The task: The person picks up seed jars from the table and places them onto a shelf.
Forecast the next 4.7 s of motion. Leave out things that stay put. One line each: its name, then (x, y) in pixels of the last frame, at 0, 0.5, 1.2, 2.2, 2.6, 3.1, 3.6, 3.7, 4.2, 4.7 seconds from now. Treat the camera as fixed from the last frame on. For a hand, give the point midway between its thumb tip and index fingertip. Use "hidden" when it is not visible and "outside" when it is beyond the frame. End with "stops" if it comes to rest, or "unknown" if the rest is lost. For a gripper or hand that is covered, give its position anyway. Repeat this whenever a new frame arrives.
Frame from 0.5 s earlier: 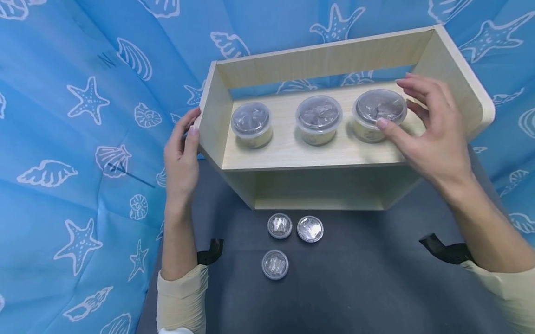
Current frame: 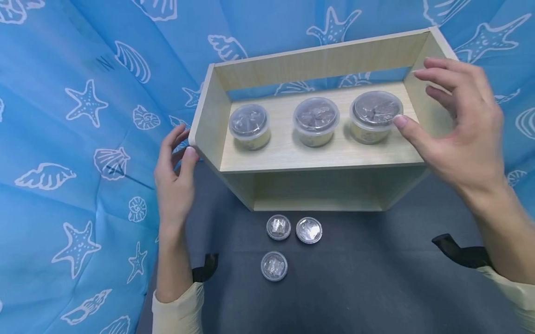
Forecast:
left hand: (193, 136) (186, 162) (210, 195) (254, 235) (265, 247) (279, 261) (284, 266) (284, 267) (284, 267) (281, 263)
right hand: (414, 95) (449, 80) (470, 83) (476, 84) (474, 87) stops

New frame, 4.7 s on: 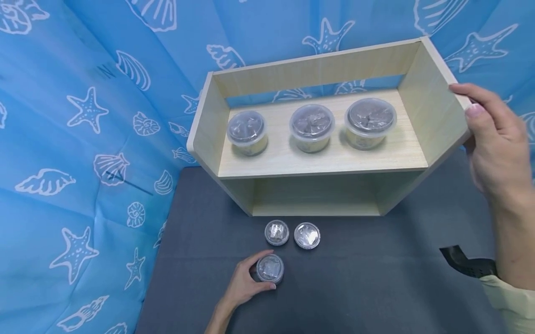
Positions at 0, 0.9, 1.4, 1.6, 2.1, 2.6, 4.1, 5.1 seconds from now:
small clear seed jar with foil lid: (270, 269) (268, 246) (265, 224) (265, 218) (265, 208) (268, 204) stops
left hand: (279, 268) (274, 243) (272, 221) (271, 215) (270, 206) (272, 203) (266, 205) (270, 228)

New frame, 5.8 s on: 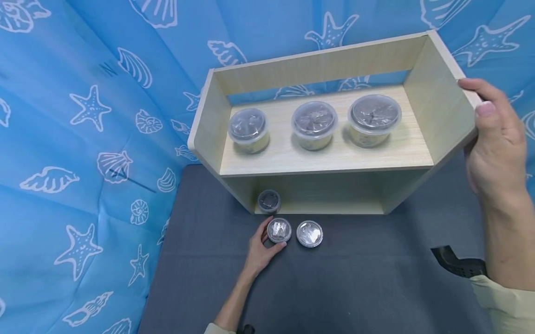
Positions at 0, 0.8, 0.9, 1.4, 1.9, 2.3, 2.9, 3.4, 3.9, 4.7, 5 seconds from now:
small clear seed jar with foil lid: (279, 230) (280, 229) (281, 228) (285, 221) (295, 210) (306, 202) (312, 197) (313, 198) (311, 198) stops
left hand: (283, 230) (285, 227) (286, 226) (288, 220) (299, 210) (310, 201) stops

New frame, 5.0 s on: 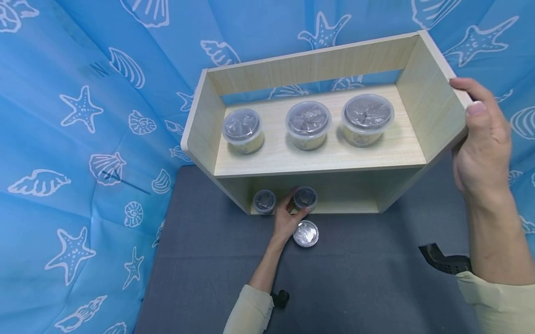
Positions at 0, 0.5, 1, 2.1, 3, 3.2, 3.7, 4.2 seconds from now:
small clear seed jar with shiny foil lid: (305, 234) (305, 234) (305, 234) (305, 233) (306, 232) (309, 233) (316, 229) (328, 226)
left hand: (307, 199) (303, 200) (300, 209) (312, 231) (314, 231) (316, 231) (323, 227) (337, 225)

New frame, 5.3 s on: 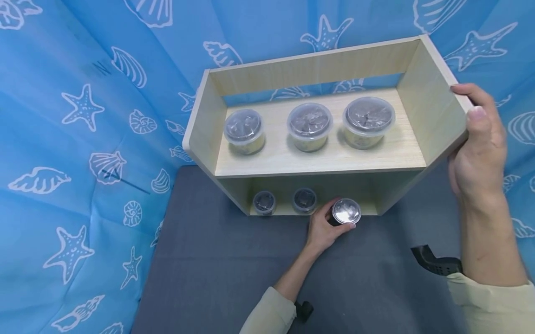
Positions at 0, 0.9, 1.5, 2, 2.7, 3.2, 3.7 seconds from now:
small clear seed jar with shiny foil lid: (344, 212) (352, 202) (353, 202) stops
left hand: (353, 211) (360, 201) stops

